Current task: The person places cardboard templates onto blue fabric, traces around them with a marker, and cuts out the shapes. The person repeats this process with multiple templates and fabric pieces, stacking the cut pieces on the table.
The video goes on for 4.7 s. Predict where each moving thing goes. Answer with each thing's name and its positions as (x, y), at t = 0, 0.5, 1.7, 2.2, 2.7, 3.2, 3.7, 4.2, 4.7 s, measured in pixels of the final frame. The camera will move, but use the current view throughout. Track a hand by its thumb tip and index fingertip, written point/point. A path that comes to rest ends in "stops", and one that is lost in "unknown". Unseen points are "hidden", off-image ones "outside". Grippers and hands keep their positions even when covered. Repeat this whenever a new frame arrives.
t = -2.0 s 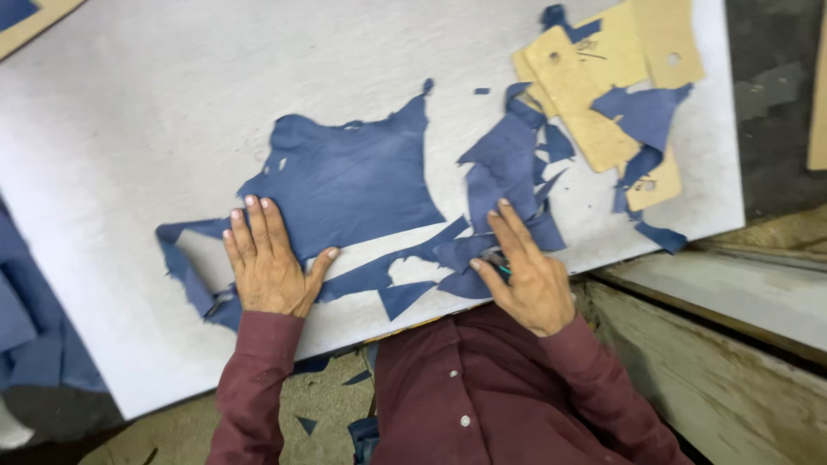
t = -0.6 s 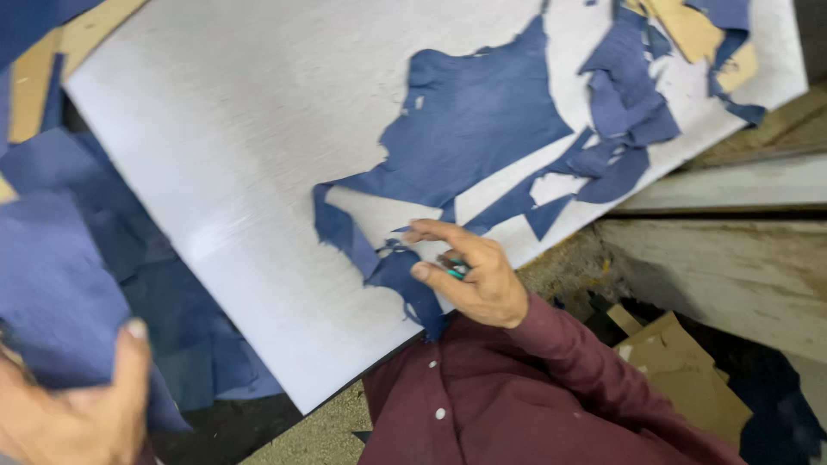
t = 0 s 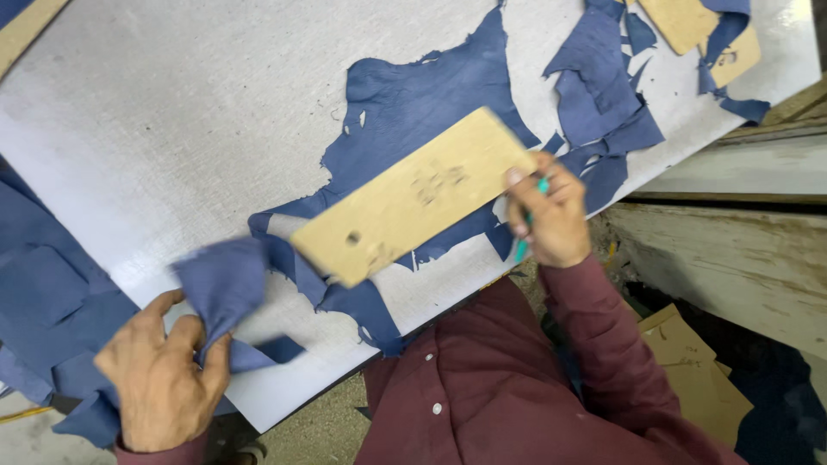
teal-handled cutting knife: (531, 220) (544, 185) (537, 128) (534, 232) (488, 220) (380, 105) (394, 111) (400, 109) (311, 124)
long cardboard template marked XL USA: (413, 196) (440, 155) (423, 143) (422, 125) (365, 129) (257, 104) (275, 102) (280, 105) (218, 117)
ragged rectangular purple-blue fabric scrap: (226, 291) (204, 310) stops
left hand: (244, 324)/(212, 330) (357, 229)/(336, 186) (372, 233)/(334, 194) (401, 248)/(362, 209) (283, 278)/(257, 261) (94, 264)/(26, 286) (115, 303)/(100, 309) (107, 309)/(58, 311) (24, 151)/outside
right hand: (507, 176)/(503, 171) (523, 138)/(523, 144) (527, 121)/(523, 96) (506, 203)/(506, 195) (451, 205)/(443, 187) (343, 116)/(356, 73) (362, 122)/(380, 74) (369, 118)/(391, 74) (285, 132)/(286, 89)

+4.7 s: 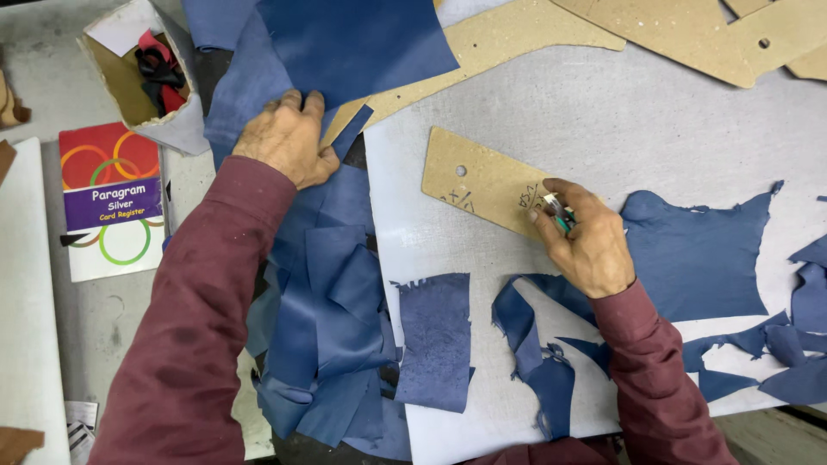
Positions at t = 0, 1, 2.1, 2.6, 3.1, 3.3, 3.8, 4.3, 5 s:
teal-handled cutting knife: (562, 217) hidden (600, 423) (804, 342) (745, 327) (722, 333) (721, 330) (713, 326) (712, 347)
plain cardboard template with triangular hole: hidden (352, 74) (594, 279) (671, 311) (645, 274) (638, 272) (637, 261) (641, 260) (634, 271)
large glossy dark blue fabric panel: (355, 45) (344, 25) hidden hidden hidden hidden hidden hidden hidden
left hand: (325, 148)/(311, 92) (287, 118)/(283, 59) (573, 346)/(567, 307) (555, 316)/(549, 288) (560, 337)/(553, 284) (555, 334)/(557, 278) (551, 325)/(547, 274) (554, 325)/(551, 279) (544, 324)/(545, 281)

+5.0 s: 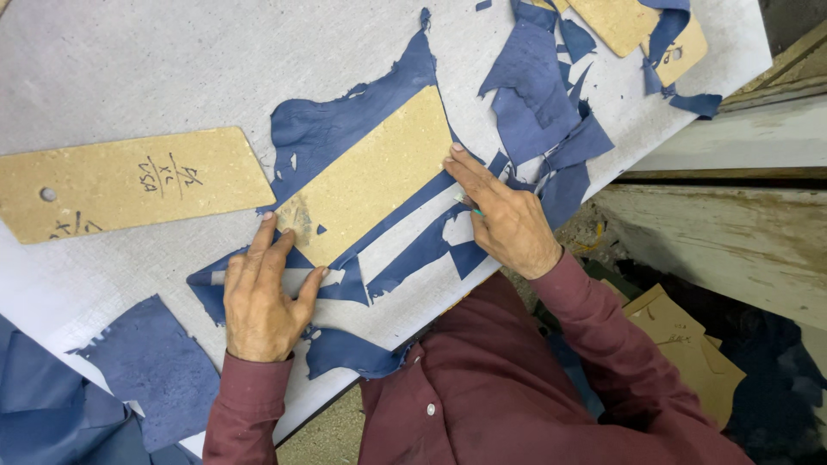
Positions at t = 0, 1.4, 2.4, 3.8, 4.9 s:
teal-handled cutting knife: (476, 211) (500, 189) (474, 193) (453, 108) (373, 138)
plain cardboard template with triangular hole: (368, 177) (370, 170) (376, 166) (399, 160) (417, 150)
left hand: (320, 272)/(288, 235) (211, 273)/(181, 251) (327, 266)/(306, 236) (346, 200)/(392, 135) (481, 260)/(418, 195)
right hand: (480, 207)/(450, 158) (503, 200)/(493, 176) (460, 195)/(451, 155) (459, 122)/(461, 105) (326, 207)/(295, 195)

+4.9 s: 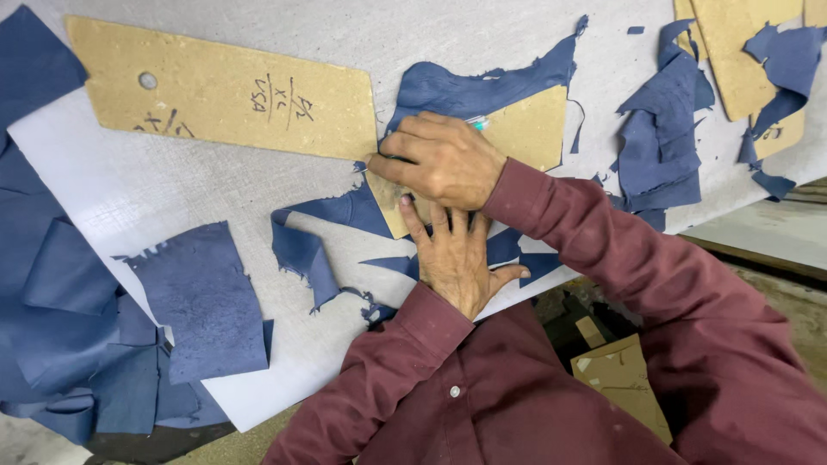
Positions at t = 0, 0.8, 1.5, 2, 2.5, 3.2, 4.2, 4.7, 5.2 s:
teal-handled cutting knife: (476, 125) (650, 163) (583, 190) (540, 207) (444, 261) (296, 281) (212, 218) (247, 195) (470, 244)
plain cardboard template with triangular hole: (498, 149) (468, 151) (501, 142) (473, 162) stops
long blue fabric panel: hidden hidden hidden hidden hidden (118, 347) outside (151, 236) (243, 155)
left hand: (526, 272)/(483, 192) (494, 247)/(477, 164) (432, 147)/(501, 103) (548, 408)/(554, 373) outside (130, 291)/(100, 299) outside (112, 284)/(104, 188) (157, 217)/(126, 154)
right hand: (402, 179)/(378, 158) (605, 142)/(605, 127) (390, 232)/(390, 217) (504, 204)/(522, 161) (414, 260)/(407, 225) (266, 276)/(261, 246) (177, 219)/(168, 184) (171, 166)/(186, 109) (445, 212)/(473, 187)

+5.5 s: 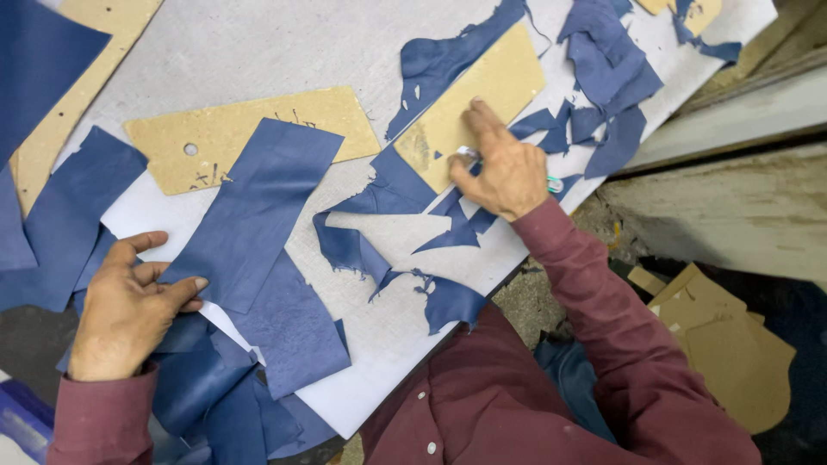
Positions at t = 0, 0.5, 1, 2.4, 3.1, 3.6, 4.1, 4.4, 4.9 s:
teal-handled cutting knife: (517, 174) (513, 95) hidden (582, 35) (596, 110) (566, 97) (609, 122) (614, 124) (592, 118)
plain cardboard template with triangular hole: (472, 103) (509, 102) (563, 3) outside (533, 50) (514, 63) (553, 90) (558, 91) (537, 81)
irregular blue fabric piece: (439, 65) (439, 65) (439, 65) (439, 65) (463, 90) (287, 89) outside hidden hidden
long blue fabric panel: (258, 213) (255, 212) (255, 202) (459, 127) (471, 121) (281, 64) outside outside outside
large glossy dark blue fabric panel: (36, 65) (36, 65) (36, 65) (36, 65) (36, 65) (36, 65) (36, 65) (36, 65) outside
left hand: (196, 285)/(159, 241) (136, 312)/(114, 290) (164, 289)/(152, 278) (411, 182)/(368, 152) (425, 157)/(407, 142) (249, 71)/(241, 52) outside outside outside
right hand: (456, 158)/(469, 112) (498, 131)/(482, 72) outside (551, 55)/(603, 1) (563, 68)/(560, 75) (542, 91)/(539, 96) (575, 112)/(575, 121) (578, 114)/(579, 122) (563, 111)/(563, 117)

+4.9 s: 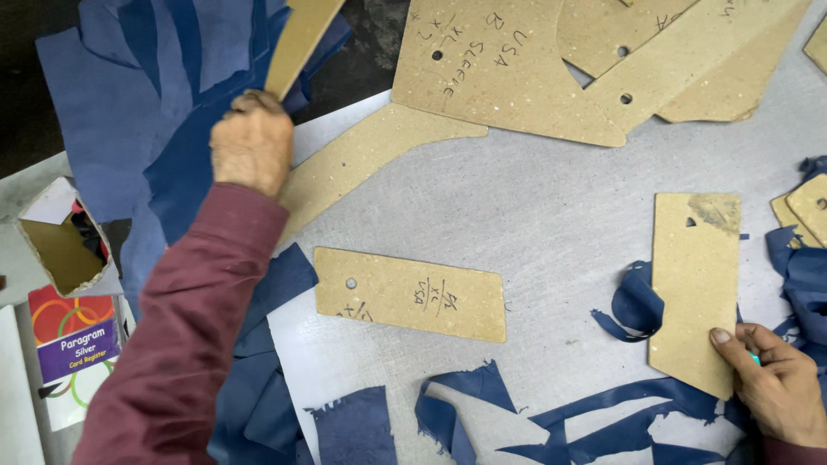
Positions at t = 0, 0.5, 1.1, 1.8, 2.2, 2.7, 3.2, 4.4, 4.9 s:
teal-handled cutting knife: (753, 358) (748, 357) (767, 365) (786, 382) (784, 382) (784, 381) (785, 381) (778, 379) (770, 368)
plain cardboard template with triangular hole: (695, 292) (690, 289) (708, 299) (724, 311) (721, 313) (723, 313) (722, 311) (716, 310) (707, 300)
long blue fabric panel: (226, 39) (226, 39) (225, 49) (214, 44) (212, 33) (182, 35) (196, 43) stops
large glossy dark blue fabric panel: (200, 161) (233, 211) (353, 231) stops
curved pointed cardboard template: (301, 41) (383, 128) (462, 219) stops
left hand: (259, 119)/(248, 89) (292, 208)/(288, 180) (271, 52)/(224, 46) (281, 46)/(206, 27) (277, 37)/(201, 13) (258, 51)/(191, 53) (293, 76)/(235, 42) (274, 68)/(253, 49) (367, 106)/(329, 94)
right hand: (716, 334)/(714, 336) (712, 334)/(710, 336) (728, 339)/(725, 344) (741, 349)/(737, 353) (740, 351)/(737, 358) (735, 349)/(736, 354) (733, 350)/(734, 356) (735, 350)/(734, 357) (728, 344)/(723, 352)

